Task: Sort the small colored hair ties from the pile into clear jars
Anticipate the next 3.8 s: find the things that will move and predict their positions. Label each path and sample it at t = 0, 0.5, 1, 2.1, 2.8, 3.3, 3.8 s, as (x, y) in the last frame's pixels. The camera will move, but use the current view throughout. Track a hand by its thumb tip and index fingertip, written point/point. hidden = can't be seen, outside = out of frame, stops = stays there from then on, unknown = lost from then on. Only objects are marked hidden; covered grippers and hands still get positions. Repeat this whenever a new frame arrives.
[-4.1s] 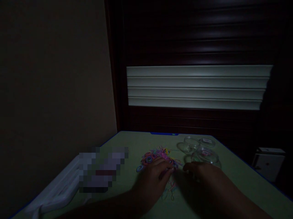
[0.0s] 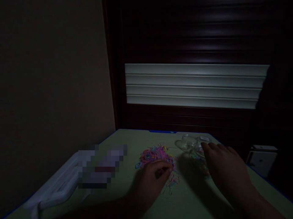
small colored hair tie: hidden hidden hidden (170, 162) (171, 162) (175, 167) (177, 167)
left hand: (170, 169)/(175, 171) (170, 169)/(175, 172) (171, 164)/(174, 165) (167, 159)/(170, 159) (168, 160)/(173, 160) (174, 166)/(178, 168) (174, 168)/(179, 169)
right hand: (213, 156)/(204, 152) (187, 170)/(184, 174) (186, 170)/(185, 175) (182, 169)/(184, 179) (180, 169)/(179, 171) (180, 167)/(179, 173) (184, 168)/(180, 175)

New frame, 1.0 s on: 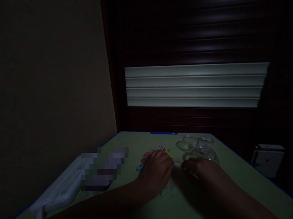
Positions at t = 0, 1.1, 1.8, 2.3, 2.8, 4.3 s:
small colored hair tie: hidden (171, 164) (172, 163) (176, 168) (178, 168) hidden
left hand: (172, 165)/(175, 166) (168, 160)/(171, 160) (169, 162)/(173, 161) (175, 167)/(178, 170) (175, 170)/(180, 170) (173, 166)/(177, 169)
right hand: (187, 171)/(186, 177) (183, 171)/(185, 181) (181, 170)/(180, 173) (181, 169)/(180, 175) (185, 169)/(180, 177) (201, 156)/(193, 153)

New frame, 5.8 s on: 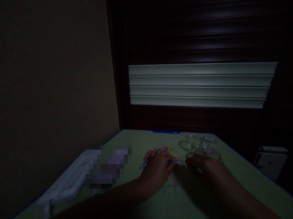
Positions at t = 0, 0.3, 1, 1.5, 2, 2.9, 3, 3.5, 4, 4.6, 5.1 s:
small colored hair tie: hidden hidden hidden hidden (176, 161) (182, 163) (182, 163) (188, 159) hidden hidden hidden
left hand: (175, 164)/(174, 166) (172, 163)/(173, 166) (171, 159)/(175, 161) (172, 159)/(176, 161) (172, 159)/(177, 161) (178, 167)/(183, 167) (178, 167)/(183, 167) (180, 167)/(183, 167) (178, 167)/(182, 169) (177, 167)/(181, 168) (177, 170)/(178, 173)
right hand: (194, 169)/(187, 171) (194, 169)/(188, 171) (192, 169)/(191, 175) (190, 167)/(189, 174) (193, 168)/(186, 171) (190, 170)/(187, 173) (190, 169)/(189, 174) (200, 163)/(190, 162) (219, 159)/(210, 155) (202, 156)/(194, 152) (197, 169)/(190, 173)

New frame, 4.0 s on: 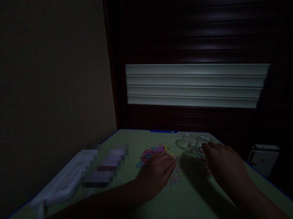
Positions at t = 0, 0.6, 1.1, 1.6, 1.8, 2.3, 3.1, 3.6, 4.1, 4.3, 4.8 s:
small colored hair tie: hidden hidden hidden hidden hidden hidden (178, 163) (179, 164) (179, 163) (182, 161) (202, 148)
left hand: (174, 165)/(177, 167) (173, 165)/(177, 167) (173, 169)/(174, 172) (172, 167)/(174, 169) (171, 166)/(173, 168) (173, 163)/(175, 166) (177, 167)/(180, 168) (178, 169)/(182, 171) (177, 168)/(180, 171) (177, 167)/(181, 169) (175, 167)/(180, 167)
right hand: (213, 157)/(205, 154) (197, 155)/(189, 151) (192, 167)/(186, 171) (191, 167)/(187, 173) (191, 168)/(188, 172) (189, 167)/(187, 173) (185, 167)/(183, 174) (187, 168)/(183, 175) (189, 167)/(183, 170) (192, 161)/(184, 163) (213, 156)/(205, 154)

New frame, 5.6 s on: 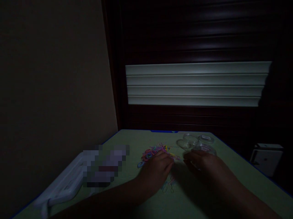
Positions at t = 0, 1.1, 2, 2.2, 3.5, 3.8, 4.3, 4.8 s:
small colored hair tie: hidden hidden hidden (173, 159) (177, 162) (178, 161) (187, 153) (204, 146)
left hand: (172, 163)/(175, 166) (170, 162)/(174, 163) (170, 160)/(174, 162) (171, 161)/(175, 162) (173, 164)/(178, 164) (174, 165)/(179, 165) (176, 168)/(181, 168) (175, 168)/(180, 168)
right hand: (192, 161)/(187, 166) (190, 164)/(188, 172) (189, 164)/(189, 172) (190, 164)/(190, 173) (183, 167)/(179, 170) (184, 165)/(178, 166) (195, 154)/(188, 152) (216, 152)/(206, 149)

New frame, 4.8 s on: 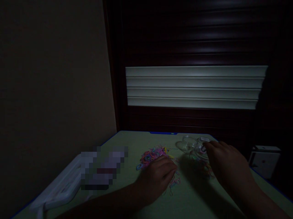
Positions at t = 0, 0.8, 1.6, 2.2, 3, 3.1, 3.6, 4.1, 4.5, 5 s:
small colored hair tie: hidden hidden hidden hidden (159, 150) (162, 152) (175, 170) (177, 172) (177, 171) (189, 154)
left hand: (174, 171)/(180, 171) (164, 158)/(167, 160) (155, 160)/(156, 163) (156, 162)/(157, 167) (158, 152)/(160, 153) (161, 154)/(163, 155) (172, 170)/(175, 173) (176, 175)/(179, 176) (175, 174)/(178, 175) (173, 173)/(177, 176)
right hand: (215, 154)/(205, 152) (183, 174)/(188, 186) (182, 175)/(188, 187) (181, 175)/(187, 187) (182, 175)/(187, 187) (182, 174)/(188, 186) (179, 172)/(180, 178) (182, 174)/(179, 179) (185, 174)/(181, 179) (198, 158)/(190, 154)

